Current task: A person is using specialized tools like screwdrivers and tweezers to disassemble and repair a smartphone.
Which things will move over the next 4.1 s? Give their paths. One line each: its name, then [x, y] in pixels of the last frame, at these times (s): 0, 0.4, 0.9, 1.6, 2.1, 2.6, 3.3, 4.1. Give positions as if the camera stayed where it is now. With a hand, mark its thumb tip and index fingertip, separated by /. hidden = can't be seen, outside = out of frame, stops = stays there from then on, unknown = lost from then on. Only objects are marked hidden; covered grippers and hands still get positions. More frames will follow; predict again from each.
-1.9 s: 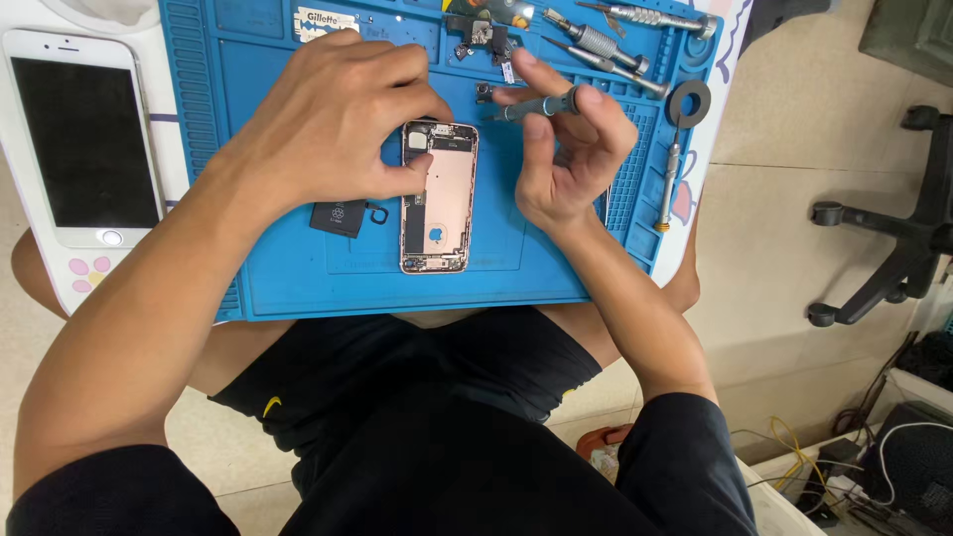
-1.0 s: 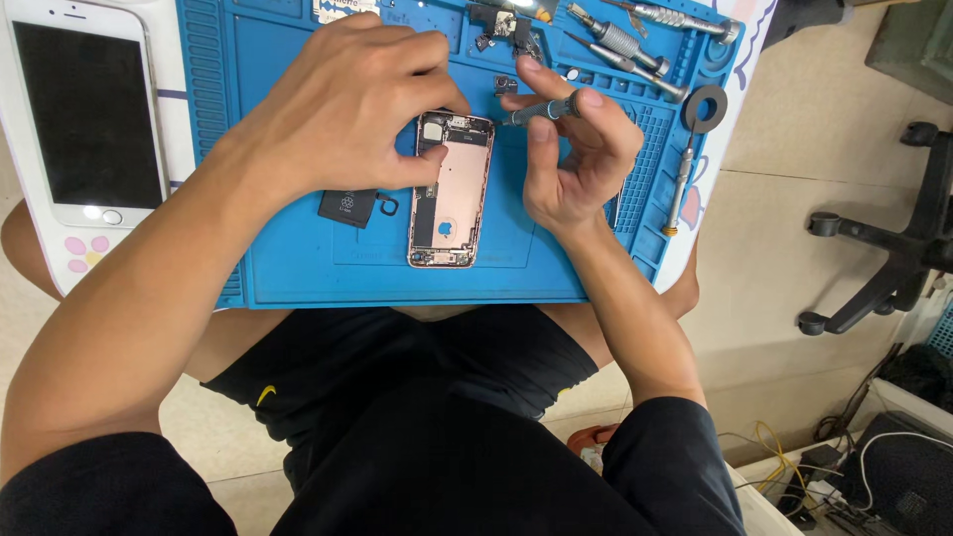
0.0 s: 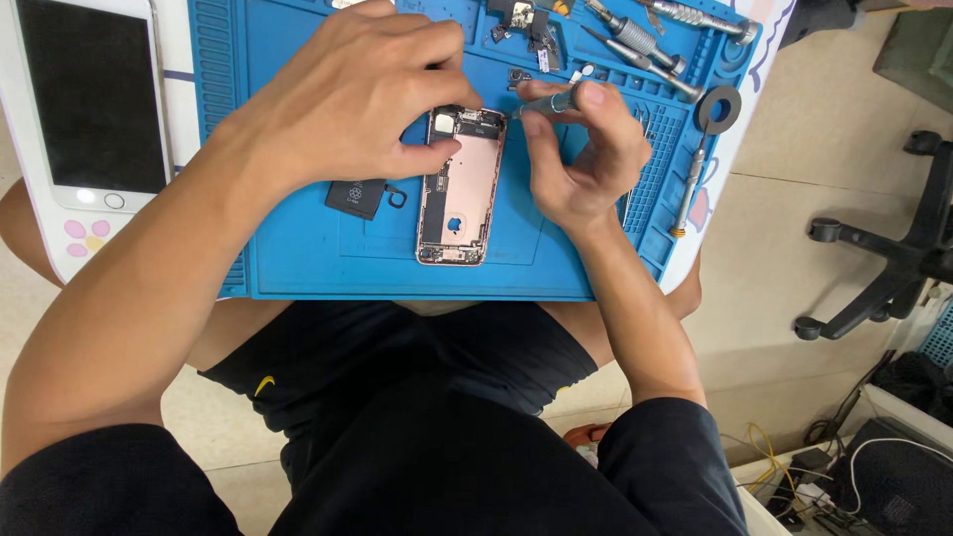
blue precision screwdriver: [548, 104] [556, 111] [538, 150] [540, 141] [530, 152] [534, 148] [536, 137] [567, 138]
opened rose-gold phone housing: [460, 186] [458, 186] [457, 208] stops
left hand: [455, 140]/[462, 102] [456, 140]/[468, 102] [456, 173]/[465, 132] [452, 177]/[466, 140] [454, 176]/[462, 138] stops
right hand: [538, 108]/[584, 90] [530, 114]/[599, 105] [532, 150]/[574, 153] [551, 148]/[575, 129] [514, 181]/[556, 151] [506, 169]/[566, 144] [530, 141]/[567, 122] [551, 141]/[617, 129]

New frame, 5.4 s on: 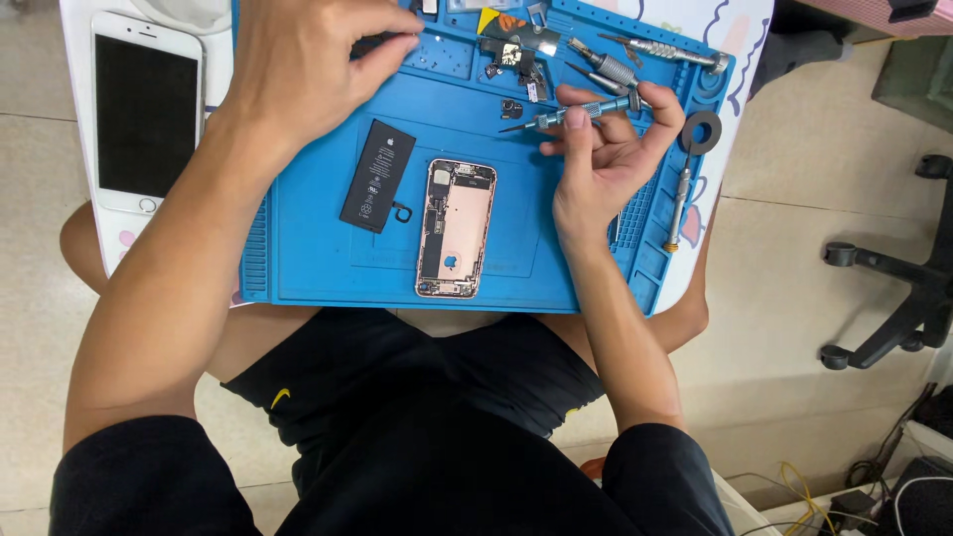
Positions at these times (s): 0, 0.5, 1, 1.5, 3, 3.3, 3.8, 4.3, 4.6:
blue precision screwdriver: [575, 113] [577, 112] [570, 119] [542, 159] [518, 162] [519, 164] [507, 165] [505, 167] [500, 160]
opened rose-gold phone housing: [456, 229] [456, 229] [454, 225] [452, 213] stops
left hand: [417, 37]/[413, 23] [432, 49]/[422, 28] [471, 185]/[478, 154] [472, 171]/[479, 145] [471, 171]/[479, 144] [472, 173]/[477, 141] stops
right hand: [580, 109]/[636, 92] [581, 109]/[637, 86] [577, 119]/[634, 90] [535, 166]/[578, 149] [499, 176]/[553, 154] [501, 163]/[547, 157] [499, 176]/[532, 159] [488, 175]/[525, 162] [505, 172]/[518, 151]

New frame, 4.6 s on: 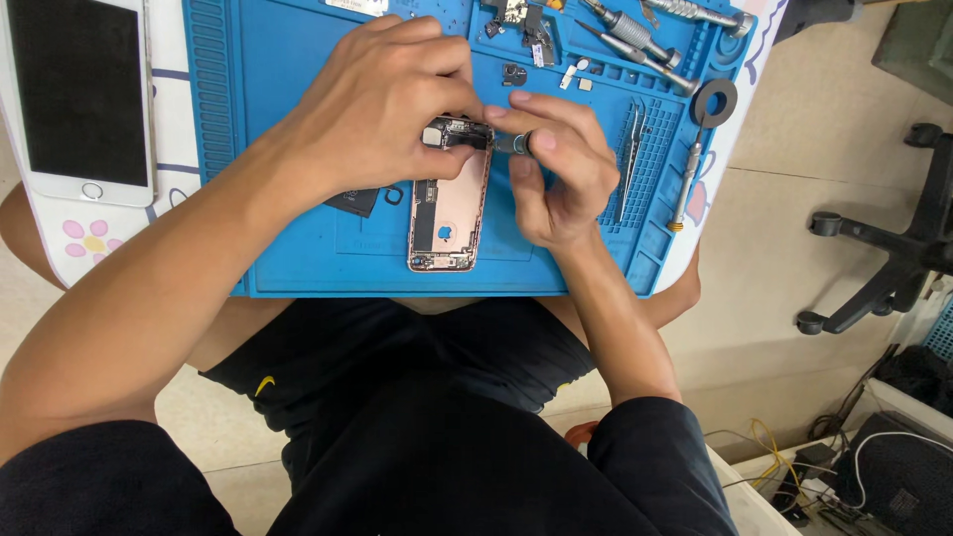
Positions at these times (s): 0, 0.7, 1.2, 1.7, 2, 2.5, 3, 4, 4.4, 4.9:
blue precision screwdriver: [512, 143] [540, 132] [525, 144] [526, 147] [526, 137] [552, 131] [569, 113] [584, 95] [588, 99] [550, 130]
left hand: [470, 149]/[472, 113] [471, 149]/[479, 116] [475, 149]/[477, 120] [478, 152]/[478, 116] [476, 150]/[480, 115] [474, 147]/[478, 117] [486, 138]/[481, 130] [427, 4]/outside [455, 54]/[434, 34] [455, 151]/[460, 114]
right hand: [516, 155]/[536, 134] [504, 135]/[563, 123] [501, 141]/[549, 141] [504, 141]/[553, 142] [503, 153]/[549, 132] [529, 135]/[599, 121] [550, 116]/[640, 91] [569, 100]/[650, 67] [575, 103]/[662, 72] [533, 136]/[589, 110]

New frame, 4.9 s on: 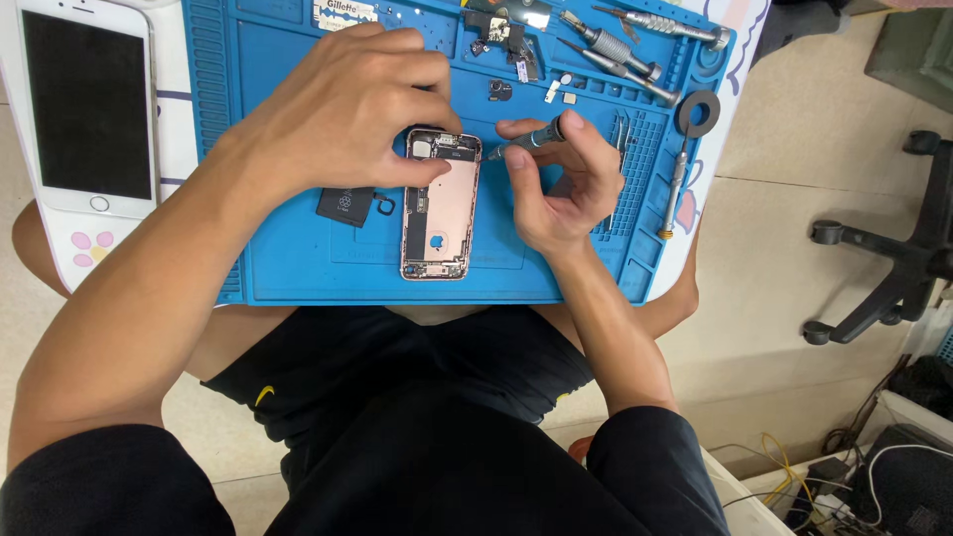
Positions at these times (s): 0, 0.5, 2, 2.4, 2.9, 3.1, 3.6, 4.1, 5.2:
blue precision screwdriver: [533, 140] [522, 146] [509, 159] [511, 156] [510, 152] [519, 147] [511, 149] [513, 151] [511, 142]
right hand: [518, 146]/[567, 119] [513, 150]/[556, 132] [489, 162]/[538, 152] [506, 165]/[541, 148] [505, 168]/[544, 140] [501, 150]/[548, 139] [500, 153]/[532, 131] [504, 150]/[537, 139] [503, 147]/[537, 118]

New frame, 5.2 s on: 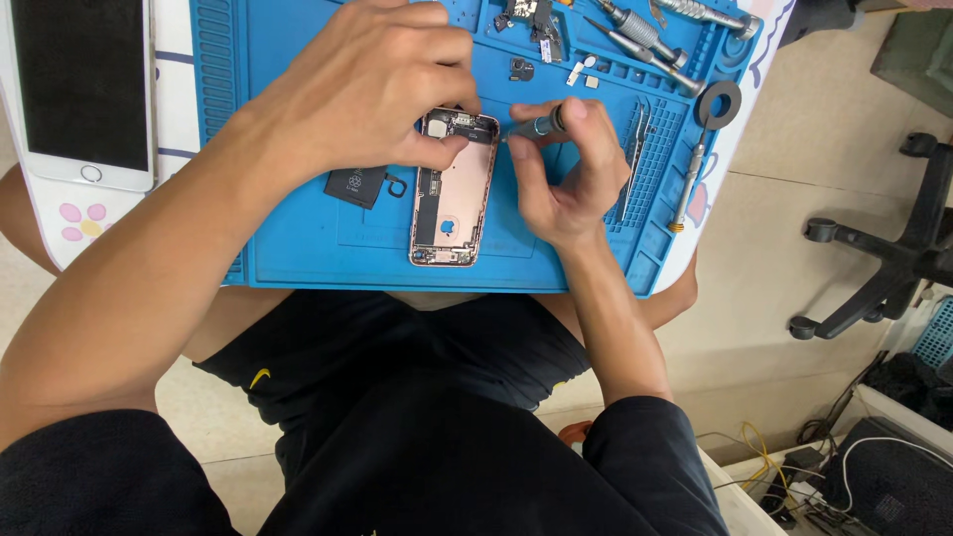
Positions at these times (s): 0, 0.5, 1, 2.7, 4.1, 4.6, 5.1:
blue precision screwdriver: [538, 127] [552, 120] [571, 119] [588, 85] stops
right hand: [526, 131]/[571, 102] [530, 126]/[590, 100] [550, 120]/[629, 93] [599, 83]/[670, 54] [607, 77]/[672, 47] stops

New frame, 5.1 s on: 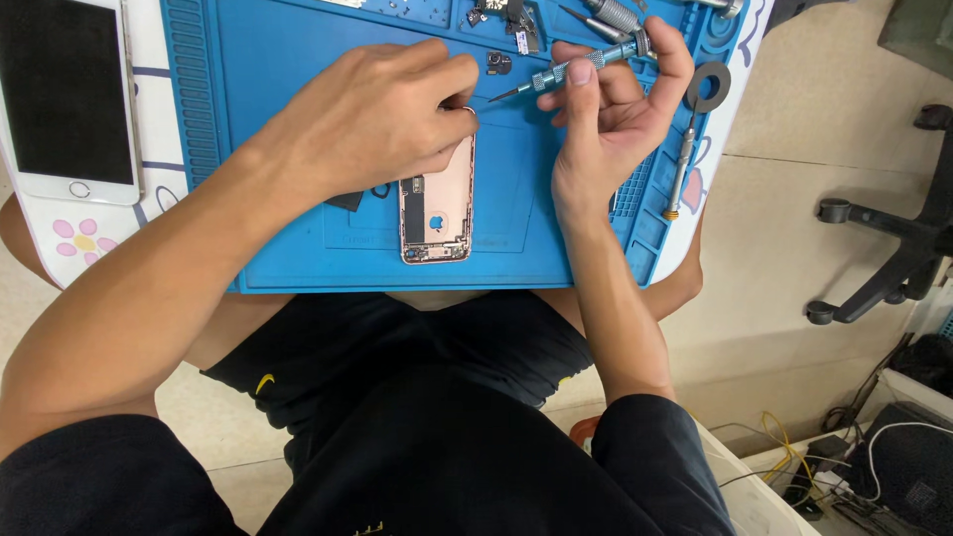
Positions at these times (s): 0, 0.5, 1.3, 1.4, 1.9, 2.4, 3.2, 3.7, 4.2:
blue precision screwdriver: [572, 70] [571, 71] [570, 69] [568, 70] [555, 79] [534, 96] [549, 93] [553, 74] [558, 76]
small black phone bracket: hidden hidden [464, 129] [462, 128] [460, 127] [460, 123] [466, 116] [459, 64] outside
left hand: [448, 123]/[431, 128] [452, 118]/[437, 124] [459, 125]/[444, 117] [455, 126]/[441, 117] [457, 133]/[444, 115] [455, 137]/[441, 103] [459, 114]/[459, 109] [451, 69]/[464, 57] outside
right hand: [584, 67]/[650, 31] [584, 67]/[652, 29] [585, 66]/[650, 29] [585, 65]/[652, 29] [567, 71]/[631, 35] [528, 93]/[589, 69] [553, 89]/[617, 66] [564, 68]/[623, 35] [568, 67]/[629, 31]

